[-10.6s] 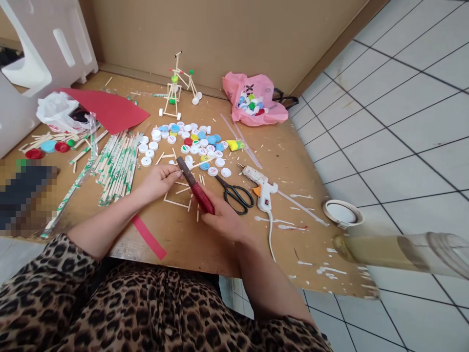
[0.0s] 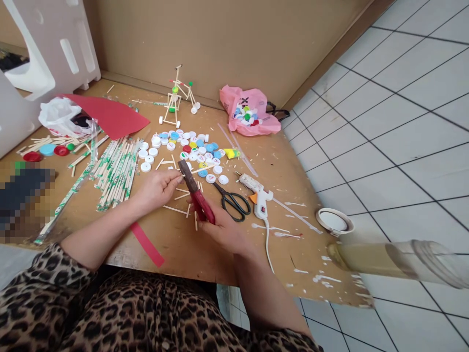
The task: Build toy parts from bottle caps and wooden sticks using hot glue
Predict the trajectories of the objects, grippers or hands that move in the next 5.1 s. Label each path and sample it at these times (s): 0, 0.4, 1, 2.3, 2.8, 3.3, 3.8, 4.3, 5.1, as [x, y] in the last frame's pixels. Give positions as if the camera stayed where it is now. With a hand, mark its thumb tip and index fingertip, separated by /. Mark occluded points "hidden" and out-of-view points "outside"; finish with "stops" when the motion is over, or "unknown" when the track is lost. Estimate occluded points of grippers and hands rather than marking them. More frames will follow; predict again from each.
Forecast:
red-handled cutting pliers: [195, 192] [191, 190] [194, 190] [196, 171] stops
thin wooden stick: [196, 171] [194, 170] [195, 169] [205, 147] [205, 149] stops
left hand: [180, 178]/[177, 189] [179, 177]/[176, 187] [180, 174]/[181, 184] [187, 153]/[178, 164] [185, 155]/[171, 165] [182, 155]/[174, 167] [181, 156]/[174, 167] [185, 154]/[179, 166] [178, 155]/[176, 165]
right hand: [199, 224]/[184, 195] [196, 224]/[182, 189] [200, 224]/[184, 186] [193, 197]/[189, 161] [194, 207]/[183, 168] [193, 206]/[181, 173] [195, 205]/[182, 173] [194, 199]/[187, 164] [193, 202]/[186, 165]

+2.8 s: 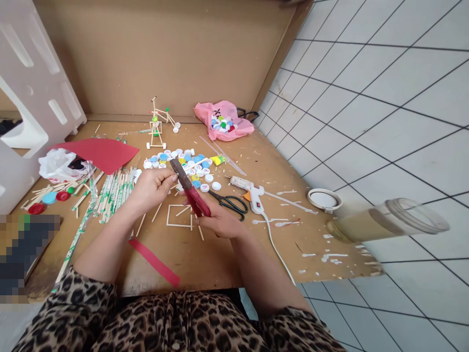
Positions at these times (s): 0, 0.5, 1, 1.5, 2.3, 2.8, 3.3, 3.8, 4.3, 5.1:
right hand: [193, 221]/[176, 188] [193, 220]/[175, 192] [194, 218]/[176, 192] [193, 213]/[179, 182] [193, 216]/[178, 184] [189, 213]/[179, 191] [188, 213]/[177, 183] [187, 220]/[174, 184] [190, 219]/[178, 184] [187, 219]/[174, 197]

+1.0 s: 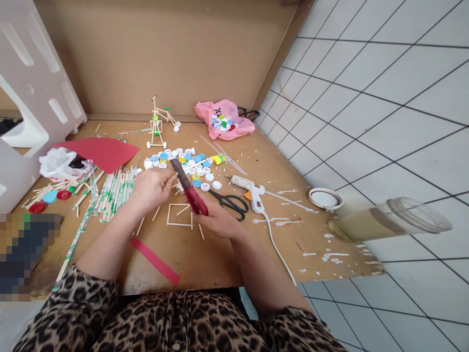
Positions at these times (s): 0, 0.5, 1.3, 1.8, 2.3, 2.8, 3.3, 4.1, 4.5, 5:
right hand: [195, 217]/[177, 192] [193, 212]/[180, 182] [193, 215]/[179, 183] [190, 212]/[180, 190] [189, 212]/[178, 183] [188, 219]/[175, 183] [191, 218]/[179, 183] [187, 218]/[175, 196] [192, 219]/[178, 201] [190, 216]/[179, 196]

